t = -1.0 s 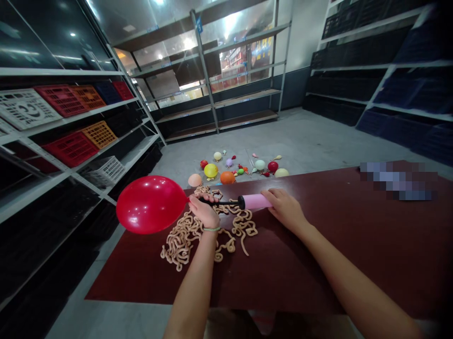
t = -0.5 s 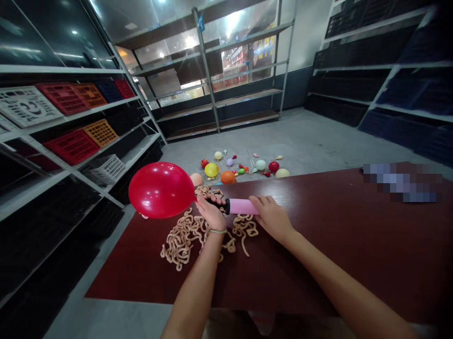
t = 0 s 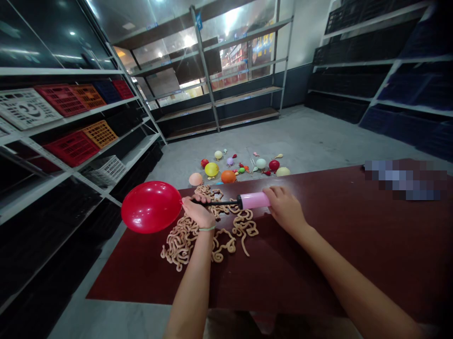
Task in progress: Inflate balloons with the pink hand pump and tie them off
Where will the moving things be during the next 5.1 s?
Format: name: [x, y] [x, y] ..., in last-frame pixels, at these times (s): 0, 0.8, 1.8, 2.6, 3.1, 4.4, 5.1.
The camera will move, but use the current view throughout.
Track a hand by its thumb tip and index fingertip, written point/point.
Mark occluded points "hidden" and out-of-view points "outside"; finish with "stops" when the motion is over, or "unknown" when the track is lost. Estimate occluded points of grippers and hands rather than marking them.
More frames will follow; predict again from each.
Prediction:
red balloon: [151, 207] [147, 210] [153, 189] [155, 187] [147, 228] [169, 165] [192, 165]
pink hand pump: [252, 201] [253, 200] [238, 207] [237, 207] [248, 204] [237, 209] [237, 209]
left hand: [189, 196]/[192, 199] [189, 194]/[190, 198] [200, 194]/[205, 198] [199, 194]/[203, 197] [185, 196]/[188, 199] [194, 193]/[197, 200] [204, 197]/[210, 209]
right hand: [272, 203]/[264, 192] [272, 202]/[264, 191] [257, 213]/[249, 199] [257, 214]/[247, 200] [267, 207]/[259, 194] [257, 211]/[245, 197] [252, 212]/[247, 196]

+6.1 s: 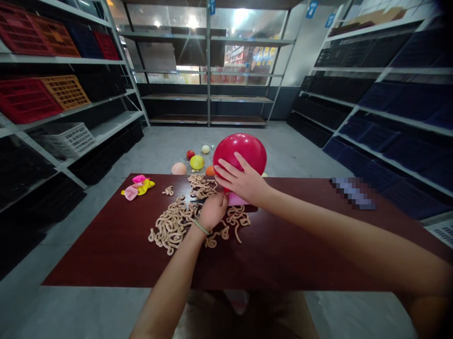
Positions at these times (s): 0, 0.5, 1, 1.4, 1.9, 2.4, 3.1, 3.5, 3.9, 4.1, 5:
red balloon: [240, 158] [258, 151] [244, 164] [232, 169] [241, 169] [241, 174] [222, 161] [222, 160] [213, 152] [214, 150] [237, 170]
short beige cord: [236, 230] [236, 230] [236, 230] [238, 231] [247, 174] [213, 166] [211, 178] [214, 179] [218, 184] [218, 181] [237, 175]
left hand: [228, 194]/[228, 201] [224, 184]/[226, 195] [223, 187]/[223, 191] [224, 189]/[224, 192] [225, 191]/[226, 193] [222, 188]/[222, 187] [210, 182]/[212, 183] [207, 181]/[210, 186] [214, 185]/[214, 187] [209, 182]/[211, 185] [229, 184]/[230, 174]
right hand: [231, 184]/[211, 182] [243, 177]/[225, 168] [246, 219]/[236, 217] [241, 230]/[240, 232] [252, 160]/[254, 160] [219, 148]/[211, 147] [219, 173]/[219, 175] [225, 176]/[224, 179] unknown

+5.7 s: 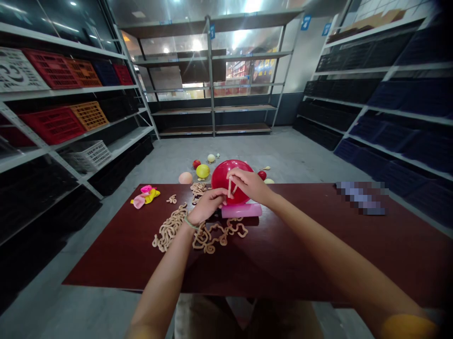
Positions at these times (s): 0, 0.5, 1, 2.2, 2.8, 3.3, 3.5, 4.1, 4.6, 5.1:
red balloon: [231, 181] [231, 178] [232, 178] [231, 177] [231, 176] [232, 176] [226, 176] [211, 175] [216, 171] [216, 175]
short beige cord: [231, 187] [231, 189] [225, 189] [223, 196] [218, 193] [214, 201] [212, 199] [209, 198] [213, 198] [213, 197]
left hand: [226, 198]/[230, 198] [232, 200]/[232, 201] [226, 193]/[227, 201] [221, 191]/[223, 203] [223, 195]/[224, 196] [224, 198]/[222, 198] [221, 195]/[220, 196] [213, 193]/[214, 193] [217, 195]/[217, 195] [217, 193]/[219, 192]
right hand: [232, 177]/[227, 179] [231, 180]/[228, 182] [233, 188]/[230, 185] [227, 192]/[225, 191] [228, 190]/[227, 192] [224, 195]/[226, 195] [222, 194]/[224, 194] [218, 193]/[220, 194] [220, 192]/[220, 193] [223, 192]/[225, 193]

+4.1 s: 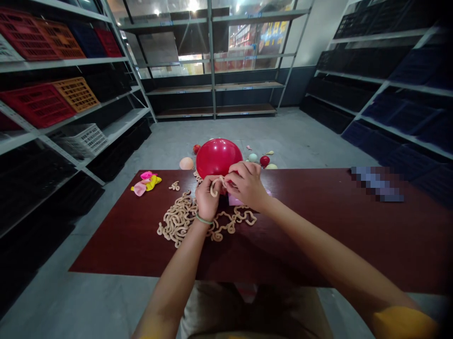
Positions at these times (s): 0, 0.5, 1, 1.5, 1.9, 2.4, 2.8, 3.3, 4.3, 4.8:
red balloon: [219, 160] [225, 156] [225, 160] [234, 156] [232, 161] [237, 161] [230, 147] [259, 150] [253, 127] hidden
short beige cord: [216, 186] [221, 186] [221, 184] [217, 181] [219, 181] [221, 183] [223, 187] [240, 196] [252, 145] hidden
left hand: [221, 181]/[222, 181] [225, 183]/[225, 183] [226, 181]/[227, 179] [219, 176]/[219, 180] [222, 177]/[222, 180] [224, 177]/[223, 182] [231, 182]/[229, 185] [246, 193]/[246, 186] [226, 159]/[227, 157] [163, 180]/[168, 180]
right hand: [227, 181]/[228, 182] [230, 180]/[229, 180] [233, 179]/[234, 181] [235, 180]/[235, 181] [233, 181]/[232, 174] [239, 184]/[237, 187] [255, 177]/[265, 160] [274, 170]/[293, 151] [263, 161]/[260, 161] [198, 177]/[194, 176]

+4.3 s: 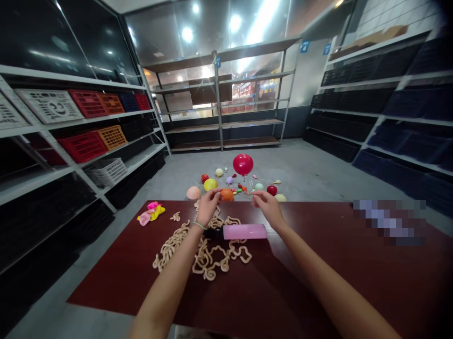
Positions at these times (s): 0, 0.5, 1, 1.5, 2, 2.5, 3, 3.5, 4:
light pink balloon: [144, 218] [144, 218] [147, 214] [167, 207] [205, 207] [209, 203] [194, 205] [188, 207] [194, 208]
left hand: [220, 192]/[222, 190] [165, 210]/[170, 210] [141, 217]/[141, 212] [162, 208]/[165, 208] [201, 204]/[219, 212] [213, 202]/[216, 200] [204, 208]/[201, 201] [195, 206]/[196, 204] [201, 207]/[203, 206]
right hand: [253, 194]/[252, 194] [195, 208]/[193, 207] [156, 211]/[153, 208] [171, 203]/[171, 205] [211, 204]/[210, 207] [228, 215]/[223, 208] [238, 238]/[232, 224] [243, 233]/[239, 217] [242, 233]/[237, 217]

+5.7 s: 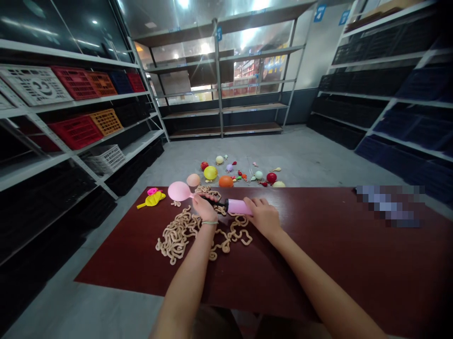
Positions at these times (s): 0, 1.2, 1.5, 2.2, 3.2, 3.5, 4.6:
pink hand pump: [238, 207] [246, 205] [236, 208] [241, 208] [237, 208] [243, 204] [246, 202]
light pink balloon: [179, 191] [160, 199] [181, 193] [166, 189] [175, 189] [166, 186] [156, 196]
left hand: [198, 191]/[204, 189] [184, 196]/[185, 200] [205, 197]/[208, 200] [194, 194]/[195, 198] [202, 194]/[205, 197] [195, 190]/[197, 195] [184, 193]/[187, 193]
right hand: [249, 213]/[245, 199] [261, 209]/[255, 197] [248, 214]/[243, 202] [254, 215]/[249, 201] [251, 215]/[246, 201] [258, 209]/[250, 197] [260, 205]/[254, 194]

